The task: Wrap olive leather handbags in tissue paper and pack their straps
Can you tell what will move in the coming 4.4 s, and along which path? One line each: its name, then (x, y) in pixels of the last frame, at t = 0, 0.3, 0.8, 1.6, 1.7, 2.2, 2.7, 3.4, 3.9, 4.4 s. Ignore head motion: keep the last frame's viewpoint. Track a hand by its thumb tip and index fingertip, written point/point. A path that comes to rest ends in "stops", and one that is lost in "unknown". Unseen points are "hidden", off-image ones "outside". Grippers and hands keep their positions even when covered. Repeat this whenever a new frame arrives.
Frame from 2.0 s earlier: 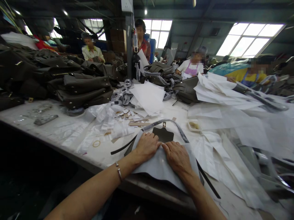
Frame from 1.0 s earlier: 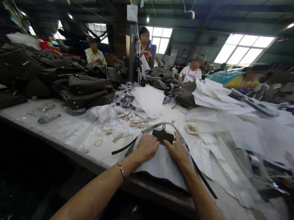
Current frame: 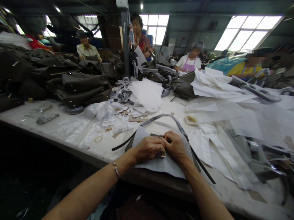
olive leather handbag: (158, 154) (159, 153) (157, 155) (158, 155) (157, 155) (161, 155) (161, 153) (161, 146) (163, 140) (163, 142)
translucent tissue paper sheet: (158, 160) (159, 160) (162, 159) (160, 155) (160, 155) (161, 156) (160, 154) (161, 146) (162, 141) (162, 143)
left hand: (159, 148)/(163, 154) (157, 153)/(161, 158) (164, 177)/(161, 164) (160, 178)/(161, 164) (160, 179)/(161, 165) (154, 169)/(160, 165) (143, 166)/(151, 159) (157, 154)/(164, 146) (159, 151)/(165, 145) (162, 152)/(168, 146)
right hand: (162, 137)/(166, 143) (161, 139)/(166, 144) (161, 138)/(164, 142) (163, 154)/(161, 162) (163, 154)/(163, 162) (164, 158)/(162, 154) (173, 177)/(165, 158) (186, 163)/(170, 148) (185, 152)/(172, 144) unknown

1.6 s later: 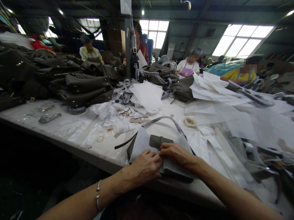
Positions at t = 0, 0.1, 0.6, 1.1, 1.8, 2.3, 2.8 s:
olive leather handbag: (158, 155) (158, 155) (162, 155) (162, 153) (162, 147) (164, 141) (164, 143)
translucent tissue paper sheet: (161, 155) (161, 155) (162, 156) (161, 154) (162, 146) (163, 142) (163, 144)
left hand: (160, 177)/(162, 164) (160, 178)/(162, 165) (155, 168)/(161, 165) (145, 166)/(153, 159) (158, 154)/(165, 147) (160, 152)/(166, 145) (163, 152)/(168, 146)
right hand: (164, 153)/(162, 162) (164, 154)/(163, 162) (165, 157)/(163, 154) (173, 176)/(166, 158) (186, 163)/(170, 149) (185, 153)/(173, 145) unknown

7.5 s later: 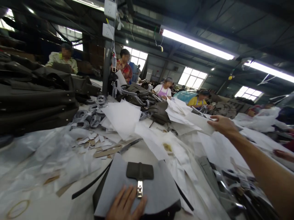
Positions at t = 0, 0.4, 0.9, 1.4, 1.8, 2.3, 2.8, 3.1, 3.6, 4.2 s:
white rectangular foam pad: (200, 123) (143, 172) (137, 191) (137, 198) (140, 198) (143, 201) (142, 203) (142, 201) (140, 198) (141, 200)
left hand: (138, 207)/(145, 197) (137, 214)/(146, 198) outside/(145, 208) outside/(139, 212) outside/(135, 219) outside (137, 215)/(141, 191) (125, 210)/(137, 195) (109, 196)/(123, 183) (143, 218)/(149, 192)
right hand: (209, 121)/(208, 120) (174, 180)/(166, 174) (150, 211)/(142, 188) (154, 204)/(138, 197) (153, 203)/(139, 194) (149, 215)/(138, 199) outside/(140, 197) (152, 217)/(143, 196) outside/(141, 193) outside/(140, 199)

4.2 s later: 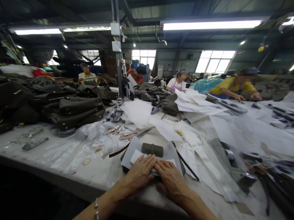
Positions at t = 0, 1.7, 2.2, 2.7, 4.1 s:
white foam tube: hidden hidden outside (240, 219) (144, 170)
left hand: (154, 173)/(158, 158) (154, 171)/(161, 161) (153, 169)/(160, 161) (152, 164)/(161, 160) (157, 170)/(162, 163)

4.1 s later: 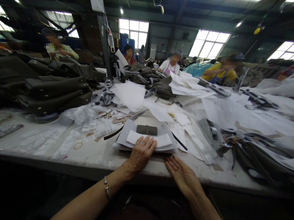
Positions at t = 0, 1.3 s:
white rectangular foam pad: (149, 141) (143, 141)
right hand: (175, 155)/(174, 155) (162, 144)/(162, 145)

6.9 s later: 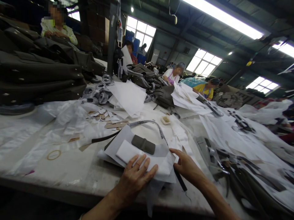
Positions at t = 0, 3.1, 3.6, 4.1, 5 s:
olive leather handbag: (142, 156) (139, 146) (140, 147) (143, 153) (144, 154)
translucent tissue paper sheet: (140, 155) (136, 145) (138, 145) (142, 152) (143, 152)
white rectangular foam pad: (143, 160) (135, 147) (138, 148) (144, 156) (144, 157)
long tissue paper strip: (158, 174) (144, 158) (150, 162) (157, 172) (158, 177)
left hand: (149, 174)/(157, 166) (132, 160)/(145, 152) (139, 159)/(151, 152) (150, 171)/(160, 164) (154, 175)/(162, 168)

